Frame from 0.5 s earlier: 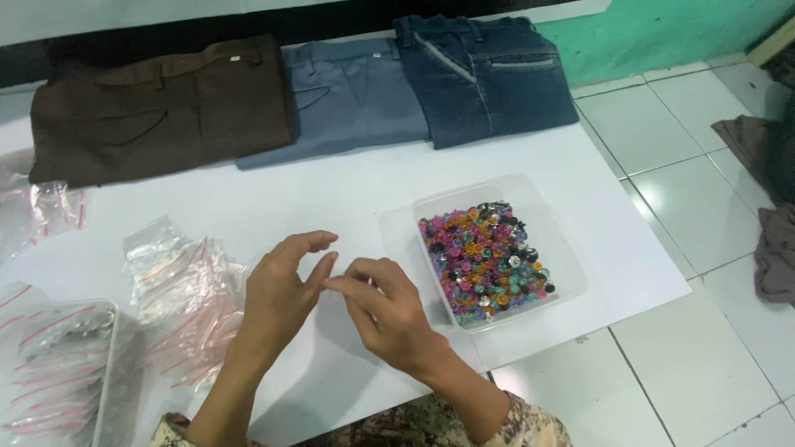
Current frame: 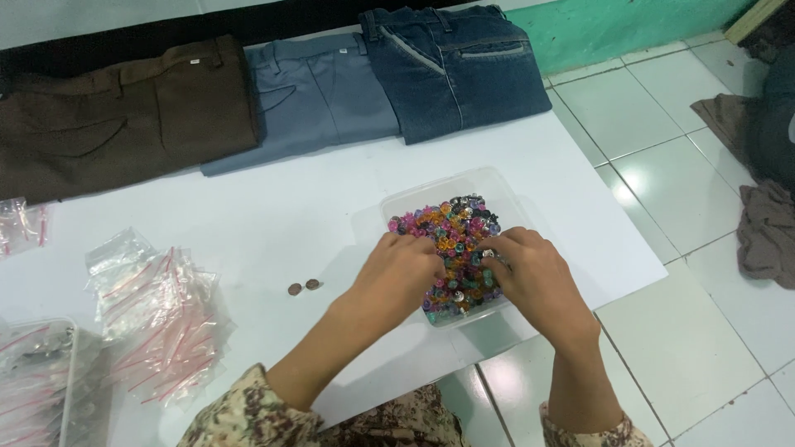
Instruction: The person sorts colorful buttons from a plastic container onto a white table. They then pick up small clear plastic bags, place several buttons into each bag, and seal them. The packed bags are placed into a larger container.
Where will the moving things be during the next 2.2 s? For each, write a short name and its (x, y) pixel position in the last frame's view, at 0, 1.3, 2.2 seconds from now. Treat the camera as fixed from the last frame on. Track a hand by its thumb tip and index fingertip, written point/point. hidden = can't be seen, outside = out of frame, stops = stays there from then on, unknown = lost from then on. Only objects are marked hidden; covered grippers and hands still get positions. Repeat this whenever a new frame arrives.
left hand: (425, 279)/(435, 278) (442, 271)/(433, 275) (413, 281)/(409, 274)
right hand: (489, 262)/(481, 245) (474, 307)/(470, 294) (455, 280)/(449, 277)

